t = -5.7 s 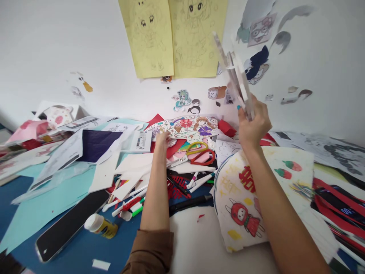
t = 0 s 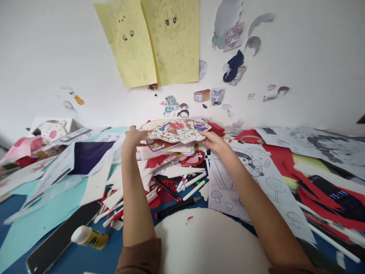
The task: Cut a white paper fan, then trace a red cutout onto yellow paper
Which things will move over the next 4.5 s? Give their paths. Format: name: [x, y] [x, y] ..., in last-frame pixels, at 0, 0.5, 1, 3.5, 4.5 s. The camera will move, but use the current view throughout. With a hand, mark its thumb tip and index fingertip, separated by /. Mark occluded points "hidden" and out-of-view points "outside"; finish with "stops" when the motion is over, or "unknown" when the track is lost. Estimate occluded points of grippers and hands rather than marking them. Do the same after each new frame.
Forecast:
stack of paper fans: [174, 143] [143, 149] stops
paper fan with girl in purple dress: [178, 129] [241, 60] [239, 109] [193, 162] [185, 161]
blank white paper fan: [208, 244] [208, 244] [208, 244] [208, 244] [208, 252]
right hand: [199, 126]/[196, 128] [253, 93]/[245, 90] [242, 158]/[248, 166] unknown

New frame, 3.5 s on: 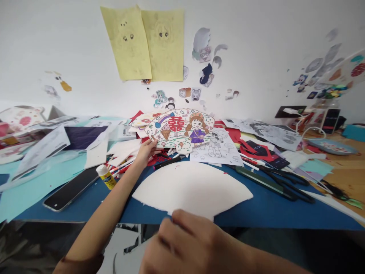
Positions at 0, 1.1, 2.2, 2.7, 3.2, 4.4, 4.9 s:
paper fan with girl in purple dress: [181, 131] [176, 129] [166, 128] [167, 129] [176, 136] [166, 108] [163, 105]
blank white paper fan: [192, 188] [191, 187] hidden [189, 194] stops
sheet with line drawing of a girl: [216, 147] [216, 147] [216, 147] [216, 147] [216, 147] [219, 145] [224, 145]
left hand: [158, 141]/[159, 140] [151, 140]/[151, 139] [146, 140]/[145, 138] [145, 140]/[145, 138] [146, 142]/[146, 139] [134, 132]/[134, 133] [132, 133]/[131, 134]
right hand: [149, 249]/[149, 257] [206, 215]/[200, 193] unknown

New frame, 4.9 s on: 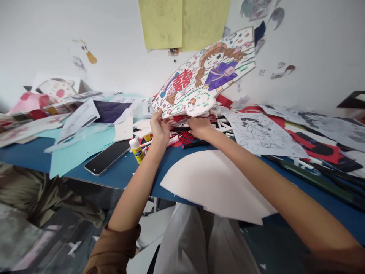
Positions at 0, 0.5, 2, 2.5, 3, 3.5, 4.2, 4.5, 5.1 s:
paper fan with girl in purple dress: [204, 76] [220, 105] [224, 123] stops
blank white paper fan: [214, 184] [214, 184] [247, 197] [260, 190] stops
red and black marker: hidden [334, 116] [297, 253] [308, 237] [311, 239] [312, 237] [310, 239] [310, 240] [310, 235]
red double-happiness paper cutout: [186, 139] [186, 139] hidden hidden hidden hidden [216, 152] [226, 163] [228, 170]
left hand: [162, 110]/[161, 111] [180, 117]/[175, 116] unknown
right hand: [188, 130]/[189, 125] [326, 122]/[342, 95] [290, 248]/[266, 228] [281, 229]/[282, 226] [277, 223]/[282, 227] [280, 221]/[286, 230] [280, 221]/[286, 231] [280, 223]/[286, 231] [278, 220]/[284, 226]

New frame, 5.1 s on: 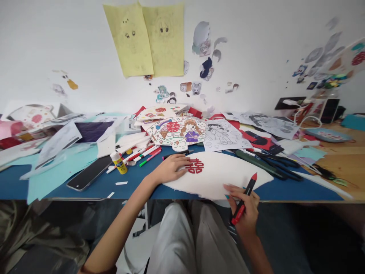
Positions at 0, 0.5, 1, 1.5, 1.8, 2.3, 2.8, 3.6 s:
red double-happiness paper cutout: [195, 166] [194, 167] [187, 164] [193, 167] [192, 166] [191, 165] [187, 164] [180, 162]
left hand: [188, 170]/[193, 164] [191, 171]/[195, 166] [182, 157]/[182, 152] [187, 171]/[194, 166] [183, 163]/[188, 164] [178, 160]/[183, 157] [180, 163]/[181, 164] [176, 164]/[182, 159]

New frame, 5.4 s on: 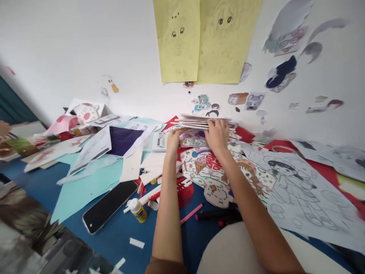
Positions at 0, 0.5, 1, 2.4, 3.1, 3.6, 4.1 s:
paper fan with rabbit and strawberries: [204, 116] [204, 114] [203, 109] hidden hidden hidden hidden
left hand: [181, 130]/[184, 130] [181, 123]/[184, 124] [185, 130]/[185, 132] [198, 130]/[192, 118] stops
right hand: [207, 129]/[206, 122] [201, 132]/[207, 120] [212, 126]/[214, 118] [224, 152]/[229, 155] [221, 150]/[223, 152] [221, 148]/[223, 151] [219, 141]/[221, 144]

